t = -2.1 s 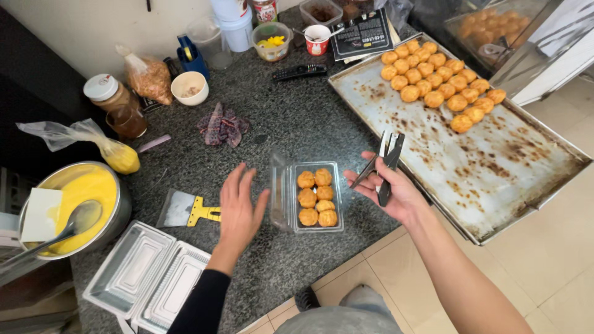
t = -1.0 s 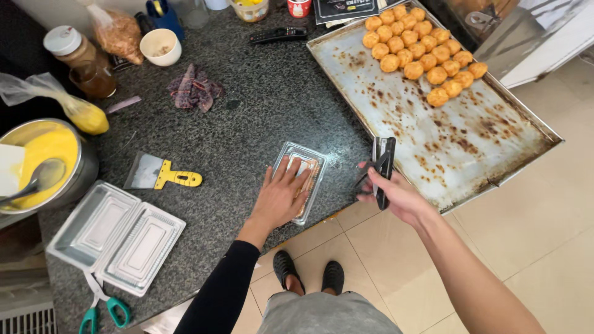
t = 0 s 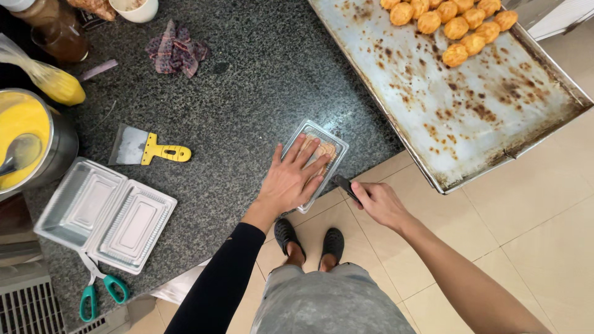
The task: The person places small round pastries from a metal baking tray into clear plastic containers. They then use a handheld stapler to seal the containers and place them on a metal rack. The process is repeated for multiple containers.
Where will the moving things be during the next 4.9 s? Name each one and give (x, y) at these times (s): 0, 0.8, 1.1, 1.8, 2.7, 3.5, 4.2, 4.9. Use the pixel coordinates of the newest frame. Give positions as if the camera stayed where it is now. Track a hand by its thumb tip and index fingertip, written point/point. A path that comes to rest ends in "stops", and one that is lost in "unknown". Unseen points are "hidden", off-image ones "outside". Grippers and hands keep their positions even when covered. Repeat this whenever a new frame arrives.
clear plastic container of pastries: (316, 164) (317, 164) (317, 166) (291, 153) (298, 152) (299, 153) (293, 155) (263, 174)
black handheld stapler: (351, 190) (343, 193) (344, 193) (381, 173) (345, 194) (340, 193) (380, 174) (367, 172)
left hand: (320, 177)/(327, 156) (321, 177)/(329, 157) (320, 176)/(327, 155) (282, 184)/(272, 187) (321, 186)/(323, 194) (321, 192)/(322, 196) (281, 195)/(280, 199) (300, 148)/(300, 147)
right hand: (353, 184)/(361, 204) (345, 186)/(355, 208) (347, 193)/(357, 208) (368, 178)/(362, 166) (350, 189)/(356, 208) (343, 189)/(354, 209) (375, 172)/(364, 173) (362, 174)/(364, 191)

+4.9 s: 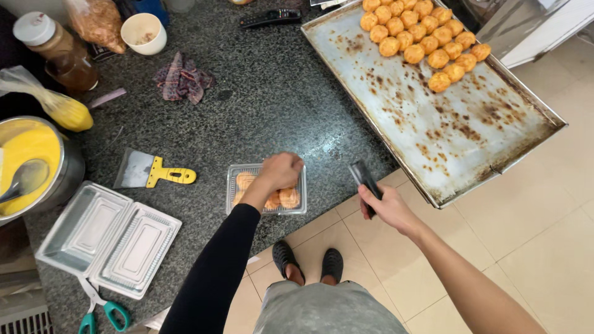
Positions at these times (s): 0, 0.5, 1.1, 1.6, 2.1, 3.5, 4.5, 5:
clear plastic container of pastries: (266, 189) (279, 199) (278, 199) (268, 196) (240, 200) hidden hidden hidden
black handheld stapler: (366, 186) (339, 210) (335, 208) (338, 215) (303, 166) hidden hidden hidden
left hand: (302, 164)/(301, 164) (324, 189)/(321, 191) (324, 189)/(320, 191) (313, 177)/(309, 177) (241, 187)/(224, 190) unknown
right hand: (361, 187)/(363, 204) (344, 203)/(351, 223) (338, 202)/(352, 223) (340, 211)/(351, 226) (298, 175)/(314, 162) outside unknown

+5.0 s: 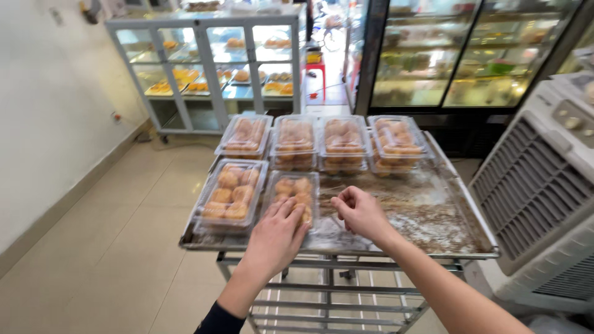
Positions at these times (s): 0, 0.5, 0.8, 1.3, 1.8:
clear plastic container of pastries: (292, 198) (260, 260) (260, 260) hidden hidden
left hand: (306, 224)/(299, 204) outside outside outside outside
right hand: (333, 199)/(339, 207) outside/(533, 320) outside unknown

